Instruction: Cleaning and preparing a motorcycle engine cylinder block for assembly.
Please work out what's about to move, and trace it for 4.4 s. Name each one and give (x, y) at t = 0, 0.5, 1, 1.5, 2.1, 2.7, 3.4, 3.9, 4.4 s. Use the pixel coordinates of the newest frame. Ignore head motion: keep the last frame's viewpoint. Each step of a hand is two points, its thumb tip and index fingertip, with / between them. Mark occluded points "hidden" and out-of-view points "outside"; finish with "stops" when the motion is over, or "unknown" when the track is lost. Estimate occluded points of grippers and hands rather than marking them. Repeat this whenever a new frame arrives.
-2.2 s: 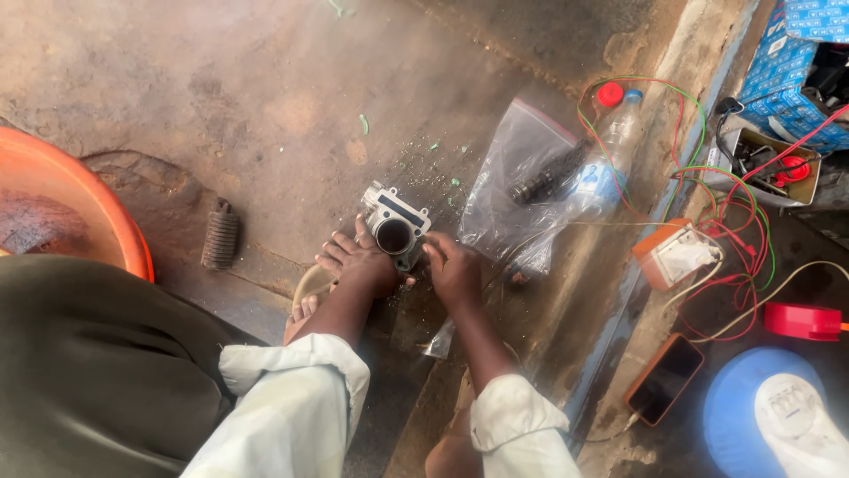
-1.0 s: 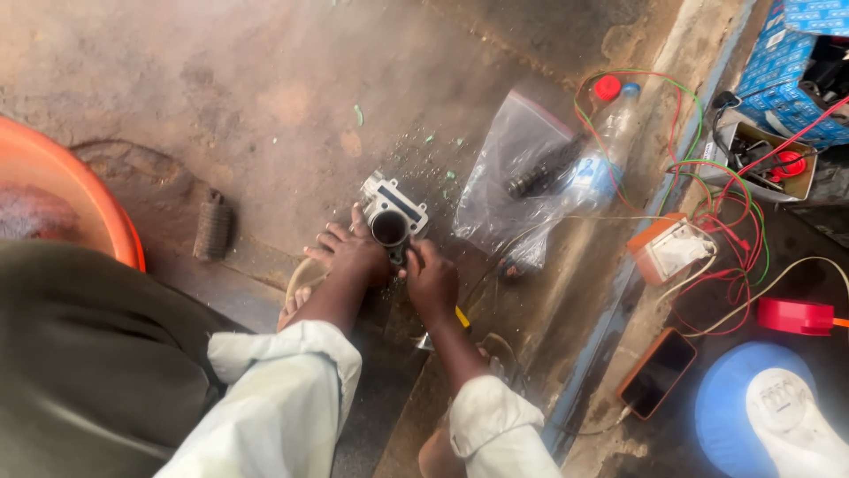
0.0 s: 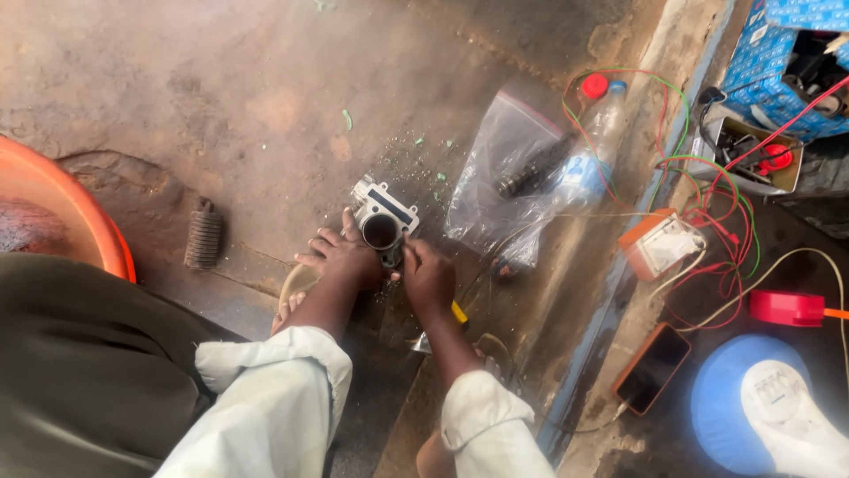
yellow utility knife: (456, 311) (453, 314) (455, 313) (454, 311) (459, 307) (464, 303) (472, 290) (474, 286) (470, 295)
right hand: (405, 243)/(406, 237) (407, 246)/(409, 235) (408, 249)/(409, 241) (408, 242)/(410, 231) (418, 236)/(424, 230) (410, 240)/(416, 235) stops

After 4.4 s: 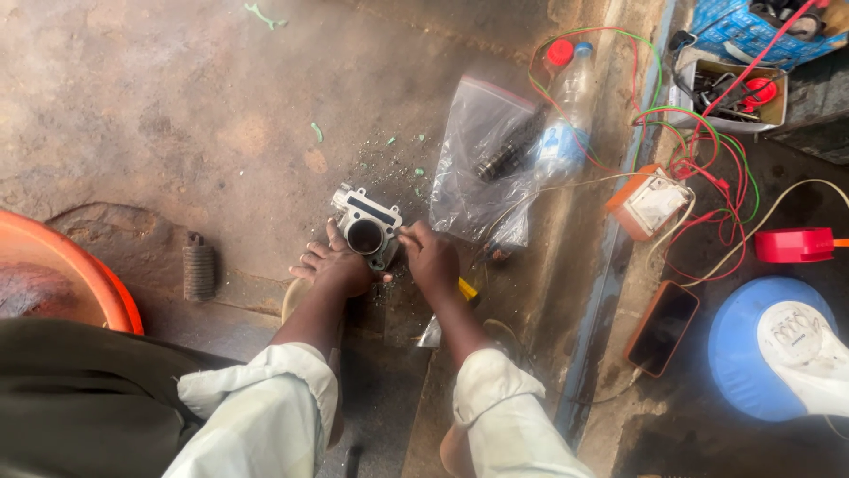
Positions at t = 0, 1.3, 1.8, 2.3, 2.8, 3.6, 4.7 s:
yellow utility knife: (464, 287) (460, 300) (466, 292) (462, 289) (460, 297) (458, 295) (472, 236)

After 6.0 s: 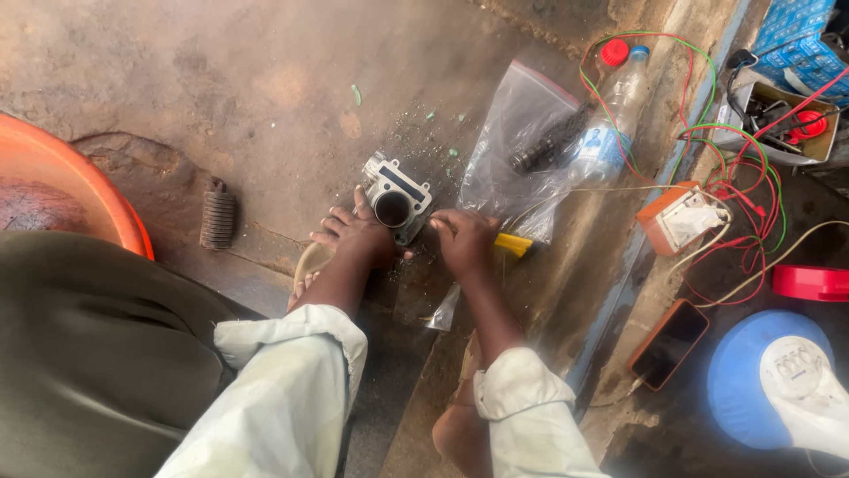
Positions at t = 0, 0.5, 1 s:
yellow utility knife: (507, 242) (489, 233) (492, 267)

